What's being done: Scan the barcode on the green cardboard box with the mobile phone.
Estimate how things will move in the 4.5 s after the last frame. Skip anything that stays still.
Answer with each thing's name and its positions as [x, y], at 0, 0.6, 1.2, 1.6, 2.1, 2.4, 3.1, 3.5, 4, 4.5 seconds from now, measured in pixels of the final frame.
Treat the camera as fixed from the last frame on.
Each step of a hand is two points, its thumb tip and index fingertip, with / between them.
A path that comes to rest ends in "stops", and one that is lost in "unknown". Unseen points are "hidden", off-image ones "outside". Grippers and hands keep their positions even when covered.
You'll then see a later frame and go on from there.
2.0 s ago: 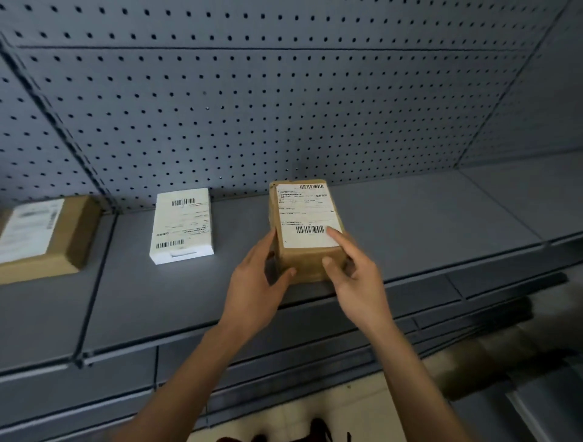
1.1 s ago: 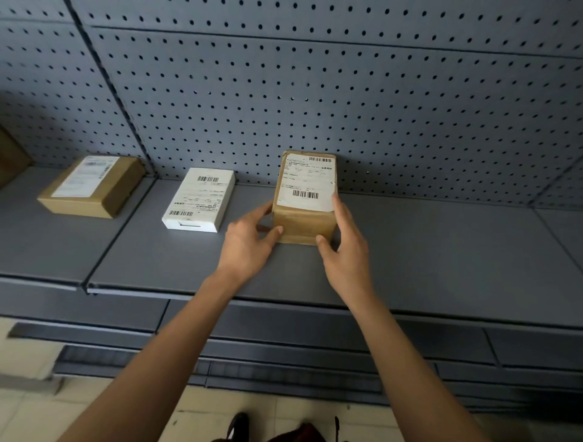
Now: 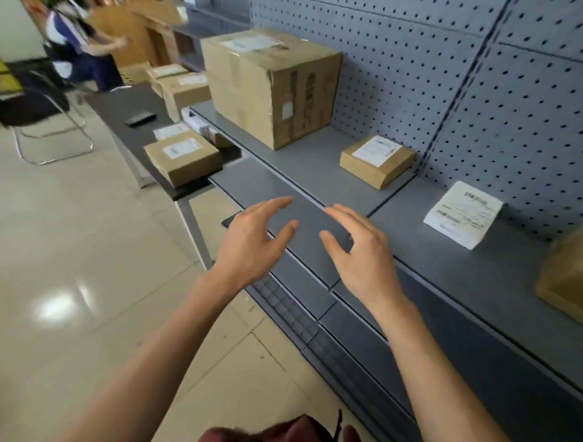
left hand: [295, 220]/[291, 197] [93, 206]/[81, 181] [64, 146]/[54, 132] [53, 126]/[46, 113] outside outside outside [22, 61]/[20, 54] [31, 51]/[32, 45] [73, 63]/[80, 59]
right hand: [324, 233]/[326, 208] [136, 196]/[134, 178] [102, 132]/[99, 123] [89, 112]/[86, 104] [18, 81]/[14, 73] outside [17, 63]/[16, 60] [45, 59]/[46, 54] [55, 51]/[59, 46] [95, 65]/[103, 61]

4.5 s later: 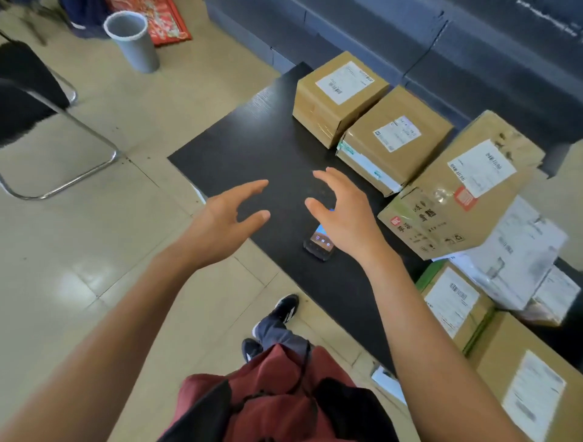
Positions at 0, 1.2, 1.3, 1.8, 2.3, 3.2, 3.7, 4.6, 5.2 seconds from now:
black mobile phone: [321, 242] [331, 224] [331, 224] [342, 232] [405, 286] [479, 358] [477, 352] [407, 278] [378, 258]
left hand: [266, 209]/[266, 178] [292, 195]/[306, 190] [294, 196]/[308, 191] [307, 204]/[321, 200] [354, 254]/[368, 251] [400, 313]/[430, 303] [389, 313]/[418, 304] [375, 256]/[384, 245] [357, 245]/[367, 234]
right hand: [313, 197]/[320, 170] [306, 233]/[347, 241] [307, 235]/[347, 240] [318, 244]/[359, 249] [367, 289]/[412, 305] [429, 358]/[457, 373] [428, 357]/[455, 370] [364, 288]/[408, 296] [340, 268]/[378, 279]

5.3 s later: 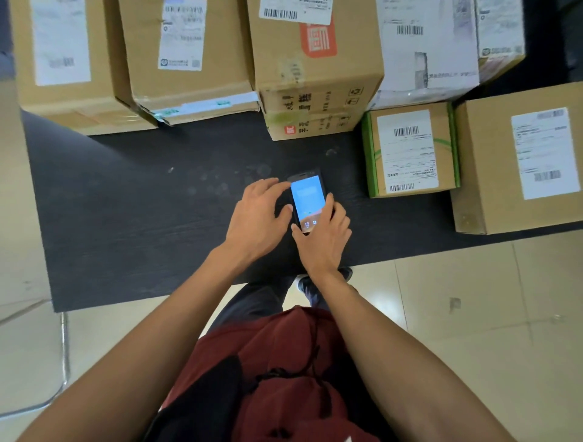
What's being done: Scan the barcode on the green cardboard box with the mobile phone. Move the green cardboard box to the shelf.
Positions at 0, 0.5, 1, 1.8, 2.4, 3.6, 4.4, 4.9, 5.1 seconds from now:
black mobile phone: [308, 200] [335, 224] [335, 224] [335, 224] hidden hidden hidden hidden hidden
green-edged cardboard box: [410, 150] [410, 150] [403, 159] [441, 154] outside outside outside outside outside
left hand: [286, 206]/[284, 181] [350, 185]/[350, 161] [377, 178]/[376, 161] [379, 165]/[393, 127] outside outside outside outside outside
right hand: [291, 225]/[331, 199] [395, 193]/[419, 174] [400, 204]/[423, 187] [427, 210]/[506, 191] outside outside outside outside outside

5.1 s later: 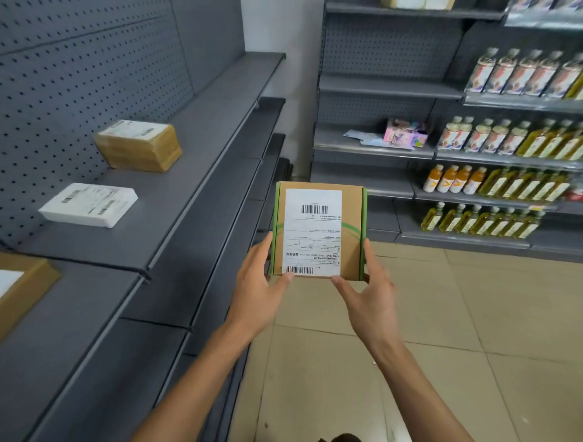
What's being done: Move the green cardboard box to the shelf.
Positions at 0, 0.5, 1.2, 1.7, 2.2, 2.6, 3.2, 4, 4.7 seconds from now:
green-edged cardboard box: [319, 231] [352, 150] [326, 118] [265, 91] [216, 96] [202, 99] [191, 100] [199, 92] hidden
left hand: [291, 268]/[274, 226] [327, 185]/[316, 154] [312, 147]/[303, 118] [260, 121]/[245, 95] [221, 120]/[200, 104] [211, 122]/[200, 113] [198, 121]/[187, 112] [208, 111]/[200, 107] [254, 177]/[243, 172]
right hand: [333, 272]/[369, 234] [363, 185]/[387, 158] [336, 146]/[350, 121] [283, 113]/[288, 91] [236, 106]/[228, 91] [220, 101]/[206, 98] [206, 104]/[194, 99] [211, 103]/[199, 97] [250, 173]/[232, 173]

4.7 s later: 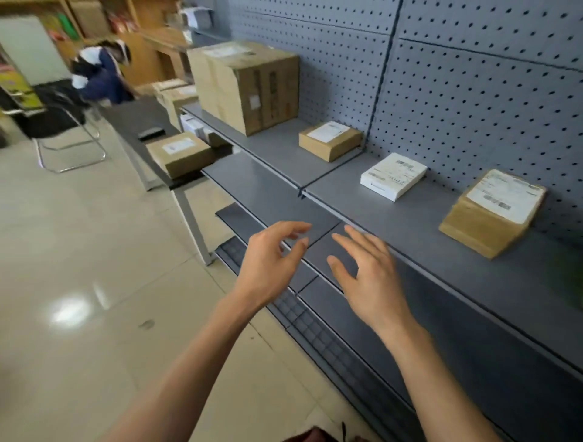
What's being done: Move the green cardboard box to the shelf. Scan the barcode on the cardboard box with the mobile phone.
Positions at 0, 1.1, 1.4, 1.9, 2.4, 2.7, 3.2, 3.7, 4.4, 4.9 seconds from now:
left hand: [303, 239]/[311, 226] [142, 145]/[138, 133] [135, 144]/[132, 133] [68, 126]/[65, 117] [43, 111]/[40, 103] [42, 100]/[40, 93] [41, 92]/[39, 86] [36, 84]/[36, 78] [90, 76]/[94, 73] [121, 87]/[127, 85]
right hand: [333, 257]/[337, 234] [177, 141]/[172, 127] [167, 137]/[163, 125] [95, 119]/[93, 107] [74, 109]/[73, 100] [72, 98]/[71, 92] [66, 83]/[65, 78] [56, 77]/[57, 73] [106, 75]/[110, 73] [133, 92]/[139, 92]

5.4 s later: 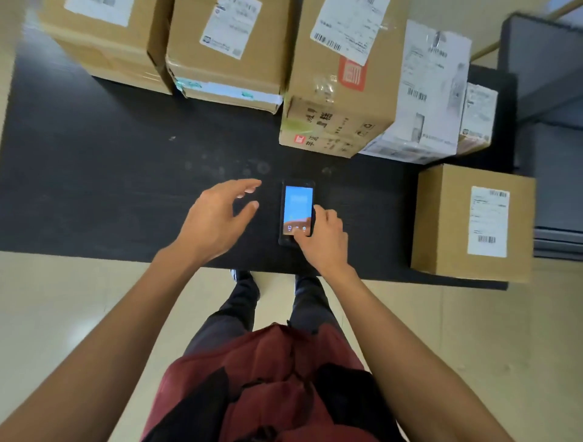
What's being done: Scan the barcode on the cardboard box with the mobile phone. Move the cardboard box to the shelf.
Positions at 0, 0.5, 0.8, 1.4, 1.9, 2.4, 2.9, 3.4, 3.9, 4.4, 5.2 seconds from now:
black mobile phone: [297, 211] [296, 207] [302, 207] [447, 242] [525, 293] [515, 308] [518, 310] [488, 283] [375, 234] [343, 226] [369, 235]
left hand: [253, 201]/[256, 181] [255, 210]/[262, 193] [257, 207]/[264, 188] [375, 235]/[389, 208] [445, 277]/[451, 262] [430, 285]/[448, 266] [429, 287]/[450, 266] [417, 269]/[430, 247] [346, 237]/[354, 221] [318, 238]/[325, 222] [437, 276]/[451, 227]
right hand: [295, 230]/[316, 209] [275, 227]/[317, 207] [287, 231]/[323, 205] [416, 261]/[463, 249] [503, 321]/[533, 302] [499, 332]/[528, 311] [499, 335]/[529, 313] [465, 307]/[493, 288] [352, 255]/[392, 232] [324, 242]/[359, 227] [511, 288]/[526, 267]

